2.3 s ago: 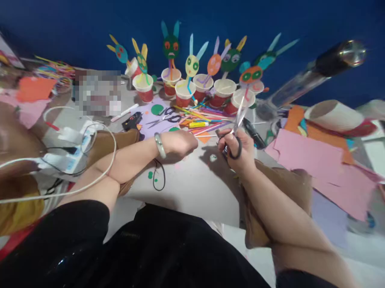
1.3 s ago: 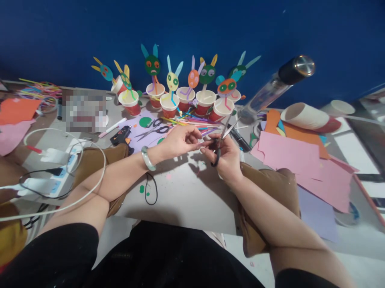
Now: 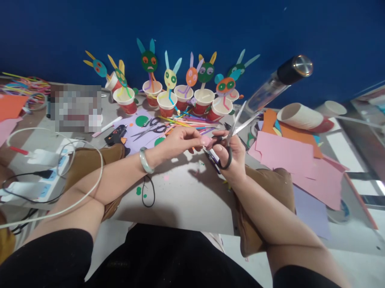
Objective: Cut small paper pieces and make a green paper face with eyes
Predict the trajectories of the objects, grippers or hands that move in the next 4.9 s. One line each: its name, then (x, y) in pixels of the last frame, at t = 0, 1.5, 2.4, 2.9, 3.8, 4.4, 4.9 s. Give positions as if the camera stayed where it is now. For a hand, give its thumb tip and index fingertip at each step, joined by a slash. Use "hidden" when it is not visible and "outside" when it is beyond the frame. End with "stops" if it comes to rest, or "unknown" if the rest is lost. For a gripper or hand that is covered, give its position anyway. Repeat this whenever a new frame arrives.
black-handled scissors: (227, 142) (210, 147) stops
small pink paper piece: (206, 141) (204, 133) (204, 133) (204, 133) (203, 135) stops
left hand: (212, 139)/(203, 147) (209, 133)/(199, 141) stops
right hand: (212, 144)/(213, 134) (196, 157)/(198, 152) (197, 159)/(199, 153) (196, 160)/(199, 154) (196, 163)/(201, 155) (195, 165)/(200, 156) (195, 167)/(199, 156)

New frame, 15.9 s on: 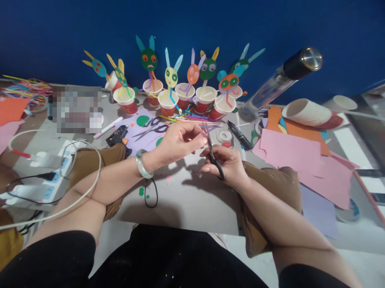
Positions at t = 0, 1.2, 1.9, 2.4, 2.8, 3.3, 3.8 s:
left hand: (207, 140)/(202, 143) (207, 140)/(202, 143) (206, 139)/(201, 144) (207, 139)/(202, 144) (209, 141)/(202, 143) (214, 146)/(205, 139) (214, 149)/(204, 141)
right hand: (197, 172)/(203, 158) (198, 172)/(201, 158) (197, 171)/(201, 159) (198, 171)/(201, 158) (197, 169)/(202, 158) (199, 163)/(205, 155) (198, 168)/(197, 154)

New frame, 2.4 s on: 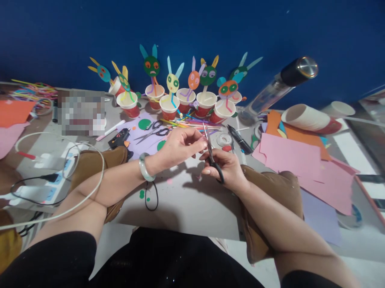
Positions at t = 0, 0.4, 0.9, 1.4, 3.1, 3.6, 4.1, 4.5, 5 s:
black-handled scissors: (210, 152) (211, 151) (213, 151) (209, 154) hidden hidden (215, 159) (219, 150) (214, 150)
small pink paper piece: (205, 139) (204, 140) (206, 138) (204, 140) hidden hidden hidden (213, 136) (209, 137)
left hand: (207, 142)/(202, 147) (209, 145)/(202, 147) (214, 149)/(206, 143) (214, 153)/(205, 144) unknown

